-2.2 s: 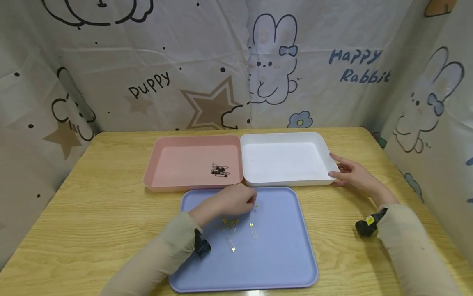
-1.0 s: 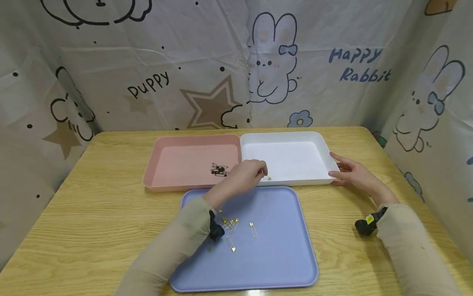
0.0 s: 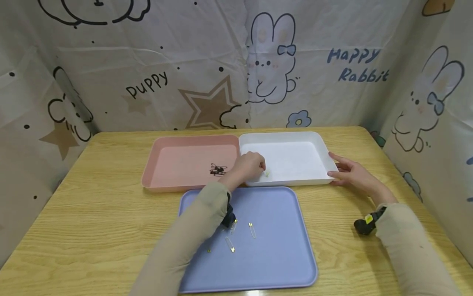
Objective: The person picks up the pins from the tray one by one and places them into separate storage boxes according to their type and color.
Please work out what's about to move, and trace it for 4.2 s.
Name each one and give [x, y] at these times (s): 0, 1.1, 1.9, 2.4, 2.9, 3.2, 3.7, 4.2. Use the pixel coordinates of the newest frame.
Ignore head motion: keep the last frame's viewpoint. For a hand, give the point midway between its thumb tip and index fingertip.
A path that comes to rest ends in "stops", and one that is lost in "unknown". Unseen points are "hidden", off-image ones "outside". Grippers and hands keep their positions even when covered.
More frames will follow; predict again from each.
gold safety pin: [252, 230] [252, 230] [252, 230] [252, 230] [254, 231] [256, 229] [260, 216] [262, 199]
left hand: [261, 169] [260, 173] [252, 207] [251, 222] [251, 223] [251, 221] [256, 213] [260, 198]

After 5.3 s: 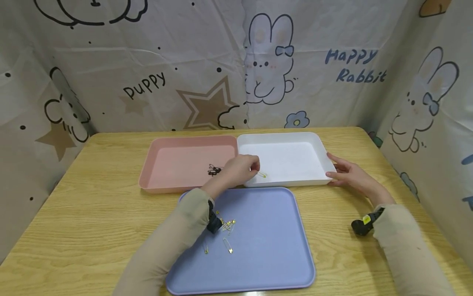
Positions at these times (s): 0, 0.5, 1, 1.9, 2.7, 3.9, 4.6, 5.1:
gold safety pin: [230, 224] [230, 224] [230, 224] [230, 224] [230, 224] [235, 223] [240, 214] [251, 197]
left hand: [256, 170] [257, 172] [256, 173] [251, 174] [240, 205] [236, 218] [242, 208] [250, 193]

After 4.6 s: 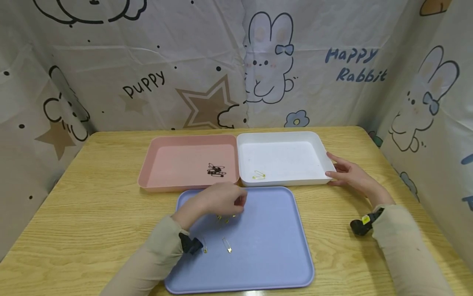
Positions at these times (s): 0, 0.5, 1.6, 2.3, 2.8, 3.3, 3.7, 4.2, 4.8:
gold safety pin: [239, 214] [250, 196] [265, 170] stops
left hand: [241, 207] [250, 193] [265, 168] [266, 165] [262, 165] [258, 166] [254, 166] [245, 169] [239, 180]

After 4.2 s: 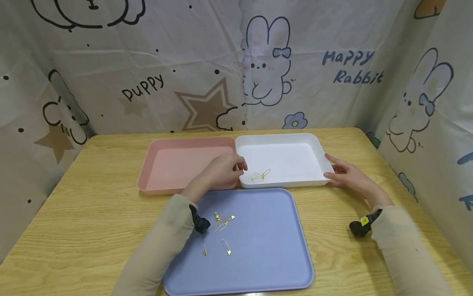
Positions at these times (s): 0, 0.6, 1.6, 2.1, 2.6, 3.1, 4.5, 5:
gold safety pin: [228, 219] [228, 219] [230, 219] [236, 215] [248, 195] [256, 176] stops
left hand: [243, 171] [238, 182] [230, 216] [235, 212] [248, 192] [256, 175] [252, 174] [245, 177]

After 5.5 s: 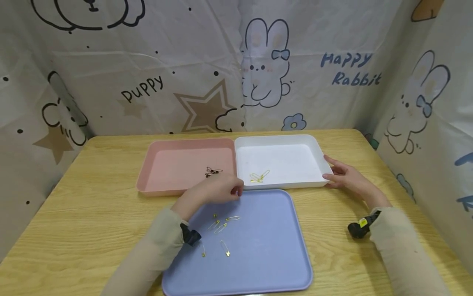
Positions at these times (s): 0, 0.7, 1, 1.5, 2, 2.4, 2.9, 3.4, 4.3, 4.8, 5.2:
gold safety pin: [232, 218] [232, 218] [235, 220] [238, 219] [243, 210] [250, 195] [255, 178] stops
left hand: [239, 196] [229, 218] [230, 218] [233, 214] [241, 205] [248, 192] [253, 177] [256, 172] [255, 172] [254, 172] [247, 177]

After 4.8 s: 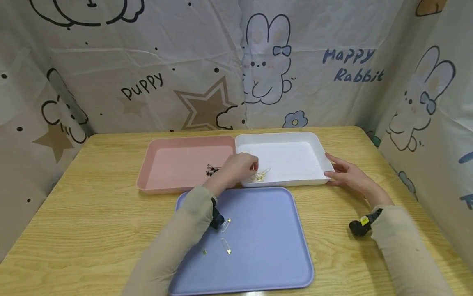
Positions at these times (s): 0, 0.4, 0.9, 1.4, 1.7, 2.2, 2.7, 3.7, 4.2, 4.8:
gold safety pin: [226, 224] [226, 224] [226, 224] [226, 224] [226, 224] [231, 223] [237, 217] [252, 190] [254, 176] [256, 172]
left hand: [255, 170] [248, 175] [239, 186] [230, 205] [228, 217] [230, 220] [236, 215] [251, 189] [253, 175] [255, 169]

